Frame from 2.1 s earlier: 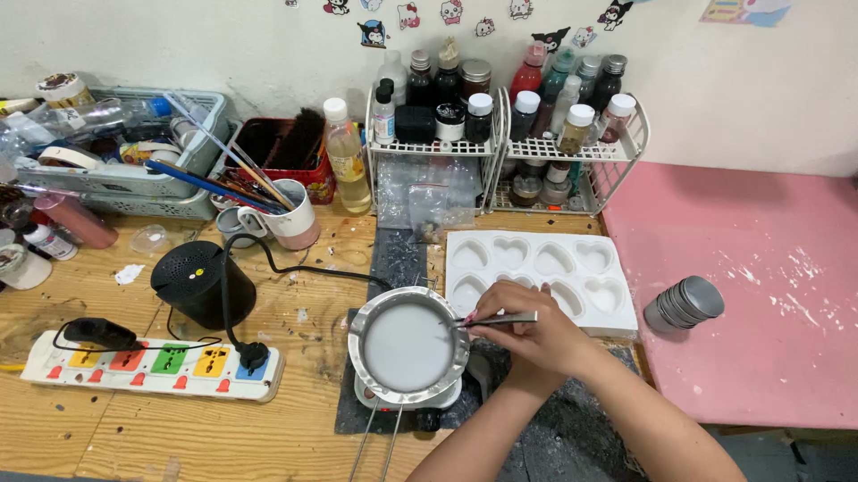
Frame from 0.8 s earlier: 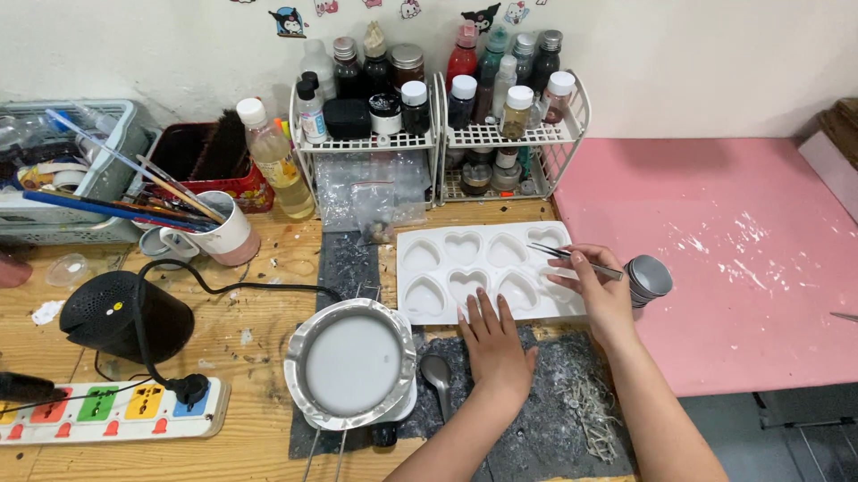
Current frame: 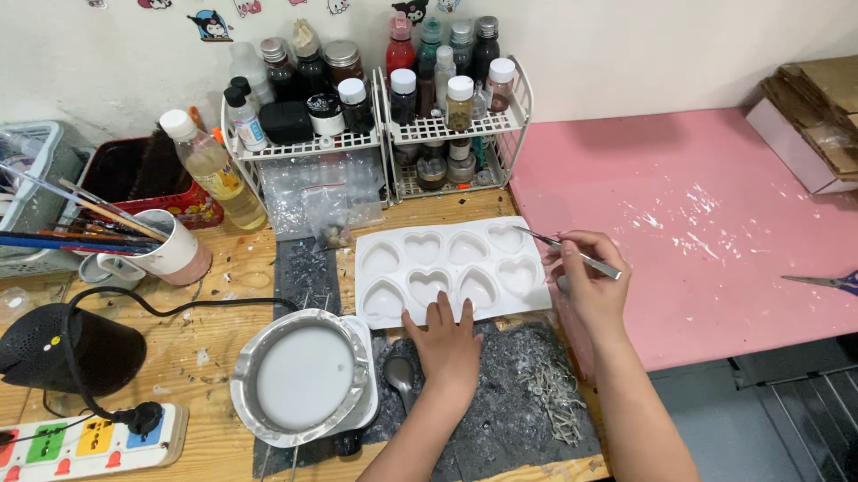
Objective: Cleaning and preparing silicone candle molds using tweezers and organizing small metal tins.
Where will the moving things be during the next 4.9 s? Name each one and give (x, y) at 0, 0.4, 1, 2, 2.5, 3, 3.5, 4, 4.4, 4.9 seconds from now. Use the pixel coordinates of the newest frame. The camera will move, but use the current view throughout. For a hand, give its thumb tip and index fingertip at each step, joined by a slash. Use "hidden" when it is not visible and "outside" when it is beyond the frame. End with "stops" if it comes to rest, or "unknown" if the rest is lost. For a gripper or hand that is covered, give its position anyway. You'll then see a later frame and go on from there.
metal tweezers: (568, 252) (484, 290) (468, 293) (481, 281) (434, 328) (506, 263) (503, 254) (538, 244) (531, 263) (523, 269)
left hand: (477, 339)/(463, 301) (478, 340)/(465, 300) (480, 341)/(463, 299) (484, 344)/(468, 304) (487, 318)/(468, 292) (495, 343)/(455, 297) (470, 300)/(419, 274) (477, 299)/(422, 274) (473, 314)/(474, 271) (473, 314)/(473, 275)
right hand: (565, 246)/(562, 239) (481, 298)/(483, 286) (462, 300)/(467, 289) (478, 281)/(474, 283) (435, 335)/(427, 326) (502, 265)/(500, 249) (501, 261)/(498, 247) (542, 246)/(538, 237) (528, 265)/(522, 253) (521, 273)/(514, 262)

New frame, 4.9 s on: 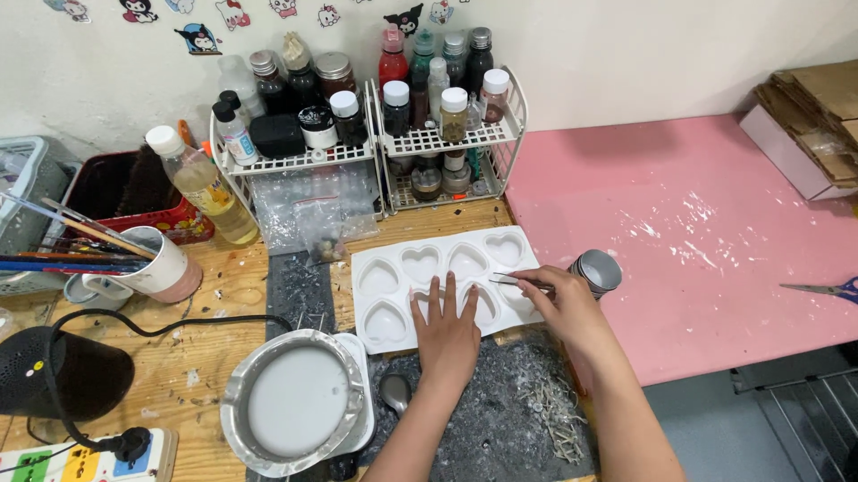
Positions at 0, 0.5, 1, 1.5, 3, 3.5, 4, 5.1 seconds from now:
metal tweezers: (523, 283) (523, 277) (440, 355) (470, 344) (512, 268) (475, 256) (471, 253) (387, 370)
left hand: (473, 326)/(472, 287) (472, 325)/(471, 286) (498, 335)/(473, 283) (484, 338)/(473, 284) (474, 325)/(472, 286) stops
right hand: (521, 287)/(514, 275) (526, 275)/(518, 276) (455, 354)/(438, 349) (465, 352)/(448, 337) (504, 270)/(508, 261) (467, 261)/(468, 252) (464, 255)/(468, 251) (382, 380)/(383, 360)

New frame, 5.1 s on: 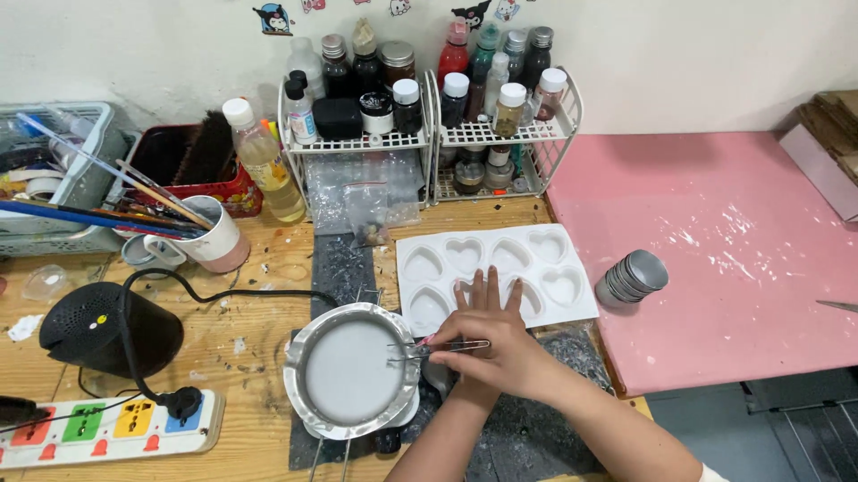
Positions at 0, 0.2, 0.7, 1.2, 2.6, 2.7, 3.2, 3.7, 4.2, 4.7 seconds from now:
metal tweezers: (445, 348) (470, 338) (523, 248) (486, 250) (493, 237) (495, 238) (429, 337) (482, 334) (544, 383) (499, 391)
left hand: (515, 316)/(513, 276) (527, 316)/(512, 276) (520, 318)/(512, 281) (521, 319)/(508, 279) (519, 315)/(509, 285) (519, 315)/(509, 285) (517, 301)/(496, 273) (526, 316)/(508, 284) (546, 465)/(540, 419) (467, 469)/(483, 426)
right hand: (440, 357)/(442, 338) (471, 349)/(463, 330) (526, 247)/(524, 239) (478, 252)/(487, 248) (490, 236)/(489, 226) (493, 236)/(491, 226) (442, 334)/(432, 309) (489, 351)/(482, 332) (544, 382)/(546, 368) (491, 389)/(491, 367)

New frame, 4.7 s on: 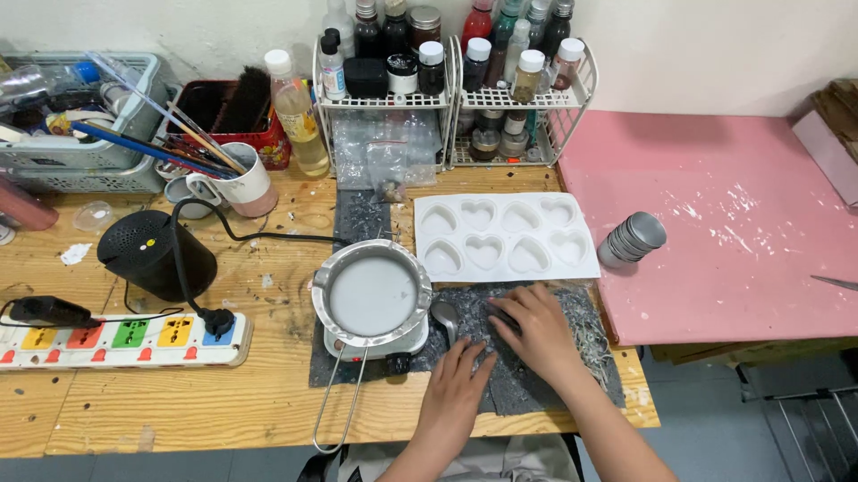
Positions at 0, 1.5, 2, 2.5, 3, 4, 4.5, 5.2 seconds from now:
metal tweezers: (504, 316) (657, 295) stops
white silicone heart mold: (504, 237) (504, 237) (504, 237) (504, 237) (504, 237) (504, 237) (512, 235) (501, 209)
metal spoon: (450, 335) (449, 355) (461, 333) (495, 285) (571, 329) (639, 330) (568, 292) (552, 245)
left hand: (472, 389)/(488, 354) (469, 397)/(459, 371) (473, 379)/(447, 340) (493, 372)/(472, 339) (499, 341)/(457, 309) (493, 298)/(455, 278) (511, 312)/(469, 272) (499, 272)/(465, 245)
right hand: (497, 318)/(498, 300) (459, 338)/(464, 328) (454, 301)/(462, 292) (496, 271)/(496, 269) (580, 304)/(586, 293) (646, 314)/(648, 291) (571, 294)/(580, 255) (560, 245)/(562, 237)

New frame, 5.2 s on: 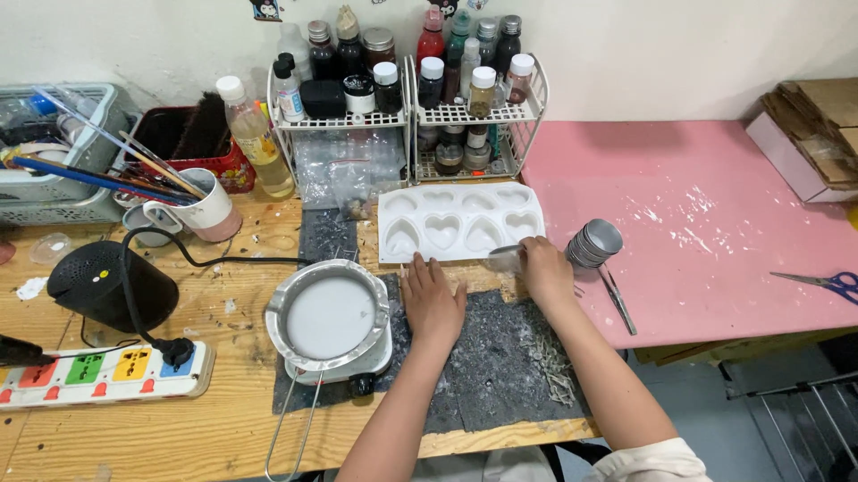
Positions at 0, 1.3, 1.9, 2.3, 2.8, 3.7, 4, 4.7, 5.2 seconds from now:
metal spoon: (520, 253) (432, 293) (428, 266) (361, 274) (407, 253) (450, 292) (445, 295) (456, 287) (643, 313)
left hand: (462, 283)/(428, 258) (483, 358)/(437, 318) (482, 357)/(436, 320) (482, 358)/(435, 319) (479, 360)/(436, 320) (476, 355)/(440, 317) (476, 354)/(439, 316) (475, 357)/(443, 319) (457, 350)/(430, 314)
right hand: (522, 253)/(524, 245) (430, 288)/(435, 284) (420, 270)/(429, 275) (345, 296)/(368, 257) (408, 262)/(422, 247) (457, 295)/(463, 290) (458, 298)/(459, 290) (459, 293)/(464, 287) (640, 296)/(654, 281)

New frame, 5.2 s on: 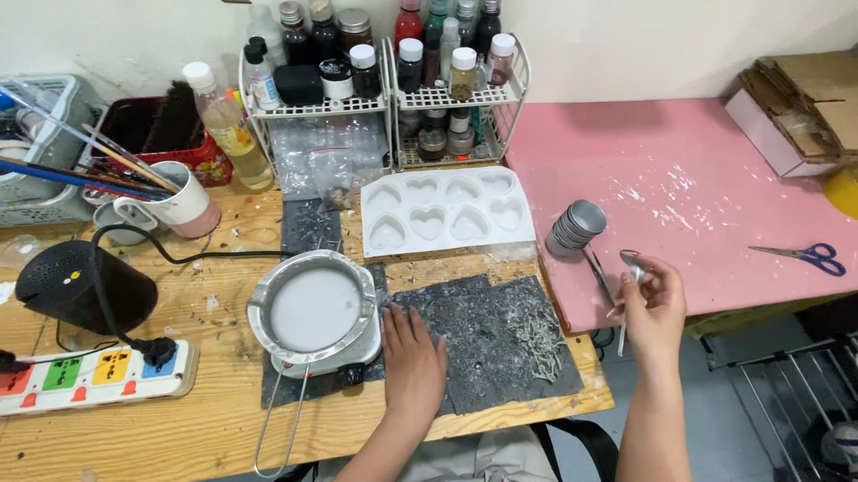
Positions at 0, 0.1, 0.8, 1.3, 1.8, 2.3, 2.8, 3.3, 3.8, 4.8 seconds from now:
metal spoon: (629, 295) (631, 281) (648, 247) (420, 302) (418, 303) (421, 303) (421, 301) (427, 301) (466, 316) (613, 304)
left hand: (446, 341)/(417, 306) (433, 343)/(404, 315) (440, 343)/(412, 316) (448, 351)/(416, 321) (448, 354)/(414, 319) (448, 351)/(415, 320) (447, 351)/(415, 321) (448, 353)/(413, 320) (450, 325)/(427, 304) (375, 316)/(368, 286)
right hand: (625, 279)/(638, 263) (629, 271)/(640, 252) (637, 248)/(655, 226) (413, 296)/(429, 303) (414, 300)/(428, 307) (416, 300)/(429, 303) (421, 299)/(434, 302) (421, 295)/(434, 301) (456, 306)/(466, 325) (617, 279)/(597, 278)

